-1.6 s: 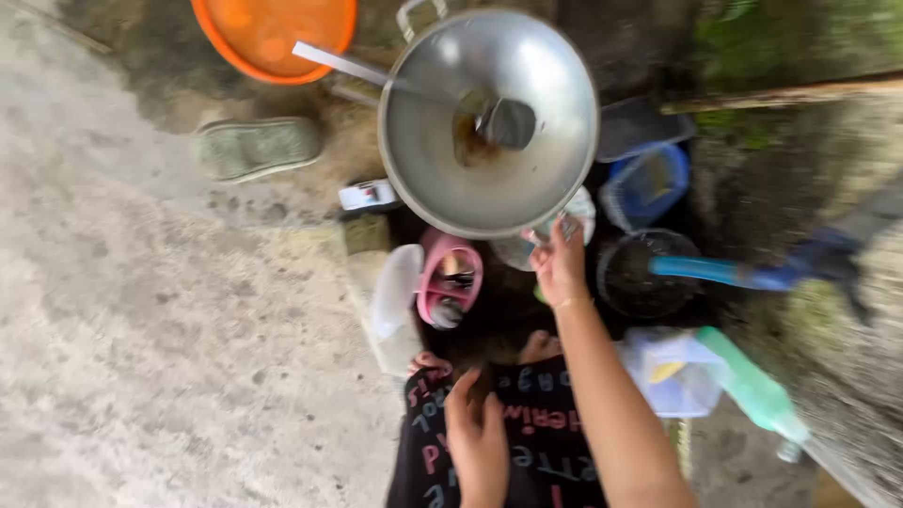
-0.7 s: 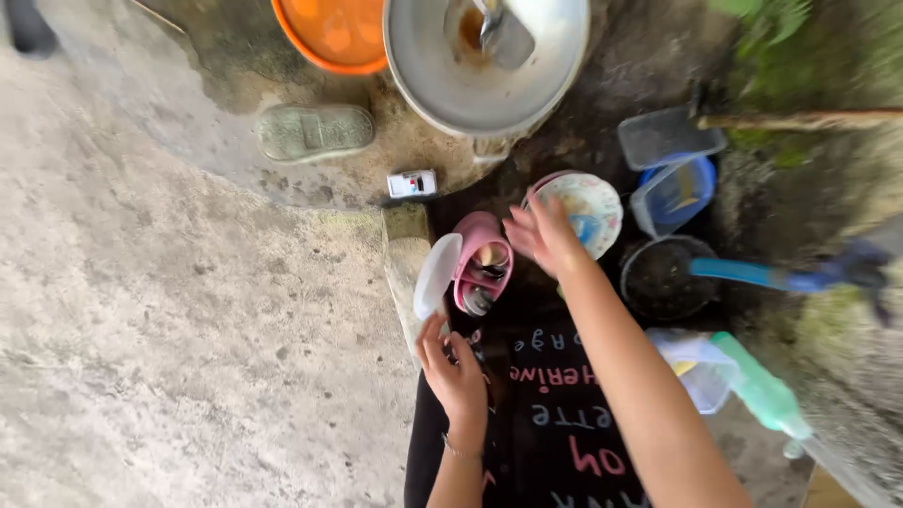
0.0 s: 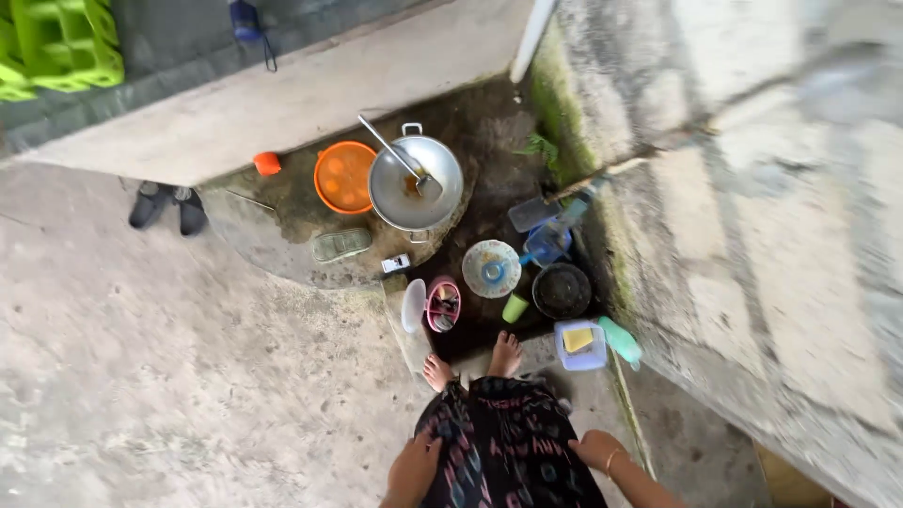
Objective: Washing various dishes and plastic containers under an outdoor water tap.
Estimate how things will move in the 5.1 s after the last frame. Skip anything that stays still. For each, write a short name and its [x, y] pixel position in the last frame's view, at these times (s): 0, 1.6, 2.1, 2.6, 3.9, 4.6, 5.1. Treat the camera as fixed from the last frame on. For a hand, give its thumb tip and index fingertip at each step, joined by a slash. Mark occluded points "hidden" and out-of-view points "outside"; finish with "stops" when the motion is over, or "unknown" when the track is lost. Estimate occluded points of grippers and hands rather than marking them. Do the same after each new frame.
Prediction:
pink cutlery holder with clear lid: [442, 303] [442, 303] [442, 303] [442, 303] [465, 263] [569, 120] [538, 141]
left hand: [438, 439]/[426, 443] [485, 367]/[473, 340] unknown
right hand: [568, 442]/[586, 455] [490, 405]/[486, 408] [516, 360]/[515, 359] [526, 231]/[535, 228] [498, 262]/[490, 228] [586, 155]/[596, 126] [555, 164]/[567, 147]

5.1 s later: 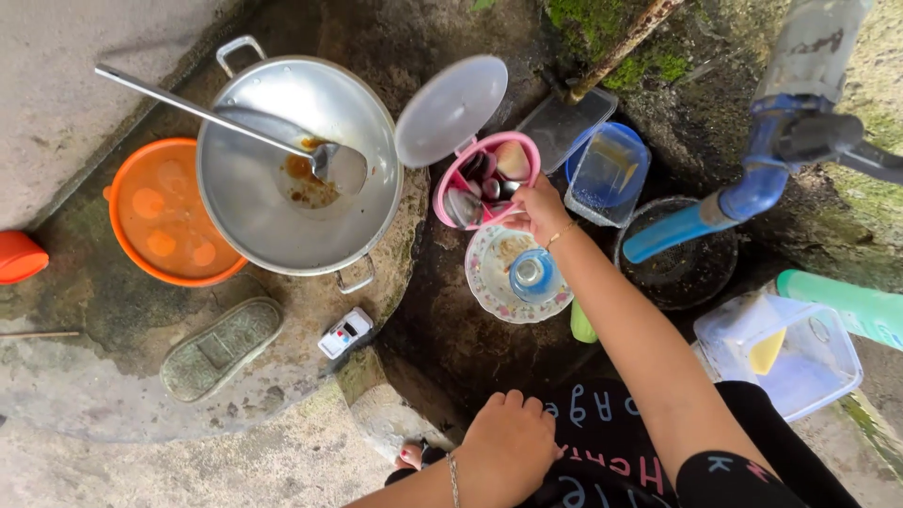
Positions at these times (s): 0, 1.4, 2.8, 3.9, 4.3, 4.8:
pink cutlery holder with clear lid: [487, 181] [497, 171] [505, 177] [531, 194] [545, 189] [545, 189]
stack of floral plates with glass cup: [519, 271] [529, 247] [512, 315] [522, 310] stops
left hand: [554, 460]/[534, 433] [491, 237]/[476, 214] [462, 189]/[451, 164] [478, 198]/[475, 180] [463, 214]/[444, 187] [585, 200]/[567, 193]
right hand: [516, 196]/[519, 171] [575, 228]/[579, 227] [569, 292]/[564, 297] [647, 256]/[645, 238] [739, 277]/[733, 253] [662, 226]/[659, 204]

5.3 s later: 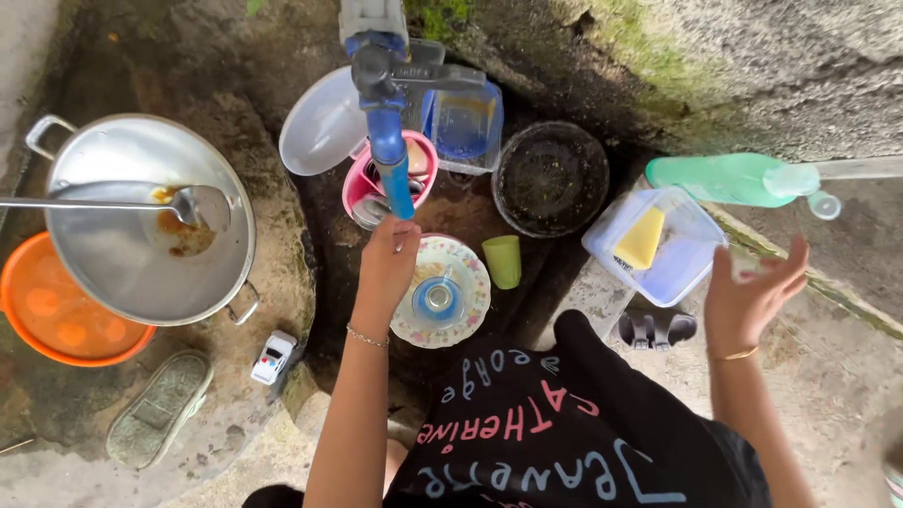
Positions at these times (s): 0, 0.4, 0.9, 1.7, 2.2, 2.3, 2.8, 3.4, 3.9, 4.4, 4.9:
clear square plastic tub: [655, 244] [610, 234] [395, 269] [447, 224] [447, 230] [445, 228] [451, 228] [448, 234] [447, 227] [438, 229] [450, 202]
yellow sponge with steel scourer: [639, 238] [604, 224] [391, 270] [456, 241] [461, 243] [458, 240] [435, 230] [430, 235] [421, 221] [415, 200] [423, 223]
dark tap lever handle: [420, 72] [420, 72] [420, 72] [420, 72] [420, 72] [420, 72] [420, 72] [390, 125] [377, 137] stops
left hand: [415, 231]/[407, 217] [284, 159]/[271, 144] [535, 157]/[503, 105] [430, 189]/[437, 175] [438, 197]/[430, 209] [429, 197]/[421, 212] [393, 240]/[376, 194] [384, 245]/[372, 200] [389, 240]/[373, 196] [389, 234]/[368, 198] [421, 235]/[402, 183]
right hand: [716, 250]/[788, 230] [664, 249]/[686, 201] [441, 246]/[441, 220] [483, 219]/[477, 171] [483, 225]/[471, 174] [485, 221]/[476, 170] [479, 167]/[476, 128] [436, 254]/[471, 86] [437, 250]/[431, 203] [396, 224]/[411, 215] [422, 213]/[422, 198]

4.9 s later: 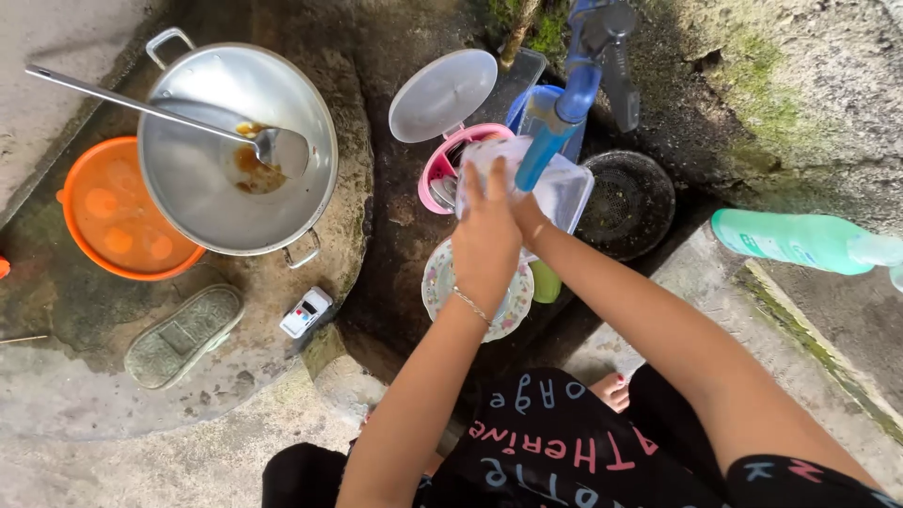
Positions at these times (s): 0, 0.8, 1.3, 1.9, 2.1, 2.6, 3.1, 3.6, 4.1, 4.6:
clear square plastic tub: [526, 190] [495, 89] [443, 143] [501, 246] [509, 241] [507, 245] [518, 247] [551, 254] [480, 288] [439, 217]
yellow sponge with steel scourer: [478, 210] [477, 245] [487, 168] [471, 216] [475, 227] [486, 256] [498, 286] [584, 228] [508, 265] [491, 220]
left hand: [498, 213]/[494, 159] [467, 130]/[527, 105] [447, 161]/[454, 101] [458, 238]/[446, 209] [465, 230]/[452, 202] [466, 234]/[456, 198] [465, 231]/[463, 209] [549, 176]/[553, 184] [485, 213]/[457, 209] [416, 226]/[413, 195]
right hand: [485, 198]/[487, 184] [468, 256]/[467, 233] [482, 197]/[484, 178] [466, 235]/[470, 219] [467, 256]/[464, 227] [460, 262]/[465, 244] [495, 312]/[494, 277] [539, 243]/[532, 229] [462, 274]/[461, 250] [459, 240]/[450, 220]

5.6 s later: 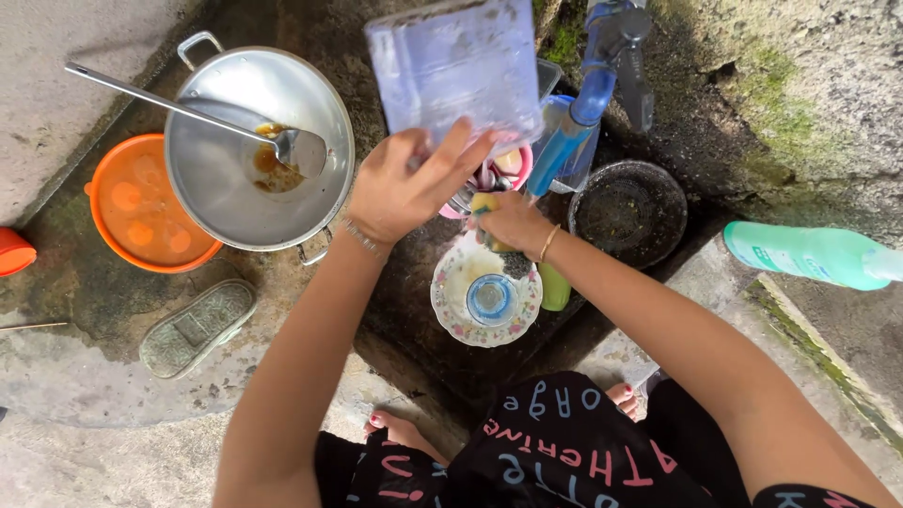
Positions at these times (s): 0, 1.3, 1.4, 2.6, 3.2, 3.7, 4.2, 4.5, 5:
clear square plastic tub: [456, 78] [501, 223] [501, 220] [487, 239] [485, 238] [487, 238] [494, 255] [470, 257] [479, 231]
yellow sponge with steel scourer: [494, 226] [505, 224] [502, 217] [485, 230] [483, 227] [486, 228] [479, 243] [477, 261] [531, 257]
dark tap lever handle: [635, 68] [635, 68] [630, 64] [605, 68] [608, 66] [623, 57] [629, 55] [633, 55] [639, 53]
left hand: [436, 143]/[489, 123] [443, 229]/[462, 195] [440, 226]/[460, 190] [428, 233]/[451, 202] [425, 233]/[448, 201] [427, 232]/[454, 200] [440, 233]/[466, 207] [461, 242]/[470, 224] [490, 217]/[486, 209]
right hand: [478, 223]/[473, 224] [624, 83]/[605, 89] [650, 63]/[622, 61] [609, 111]/[636, 52] [614, 97]/[638, 48] [655, 68]/[649, 51] [648, 52]/[644, 55] [649, 53]/[655, 49] [721, 44]/[687, 29]

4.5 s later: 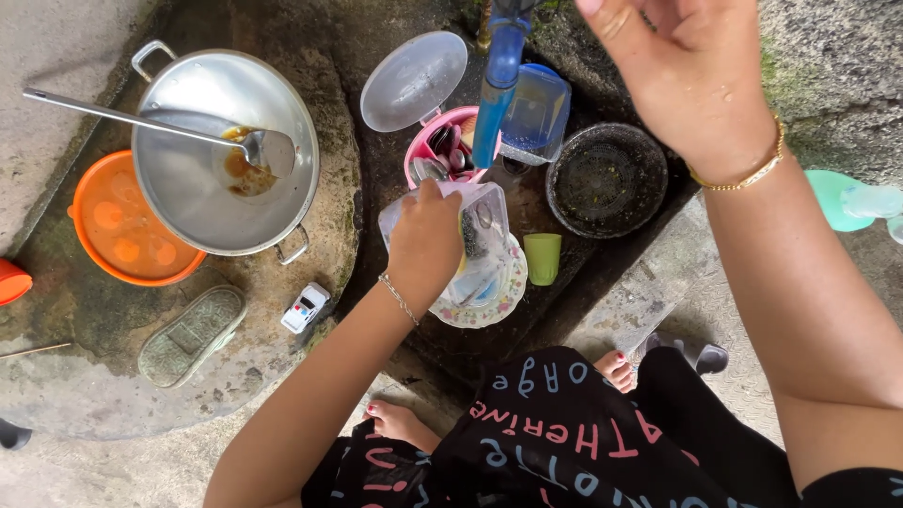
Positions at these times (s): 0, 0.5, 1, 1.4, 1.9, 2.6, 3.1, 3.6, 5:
clear square plastic tub: [454, 240] [464, 213] [583, 231] [640, 260] [660, 282] [684, 283] [702, 277] stops
yellow sponge with steel scourer: [464, 243] [522, 232] [574, 223] [640, 249] [671, 265] [694, 269] [705, 262] stops
dark tap lever handle: [556, 2] [559, 1] [561, 25] stops
green dish soap bottle: [849, 199] [849, 199] [849, 199] [849, 199] [849, 199] [843, 222] outside outside outside
left hand: [445, 226]/[453, 206] [475, 197]/[471, 190] [527, 225]/[550, 192] [594, 252]/[616, 218] [615, 288]/[619, 255] [625, 298]/[623, 273] [617, 255]/[618, 241] [639, 257]/[637, 246] [644, 260]/[625, 227]
right hand: [594, 2]/outside outside [632, 253]/[645, 232] [670, 291]/[683, 263] [708, 297]/[748, 281] [725, 250]/[783, 235] [813, 326]/[800, 276] [822, 315]/[811, 251] [766, 330]/[801, 300]

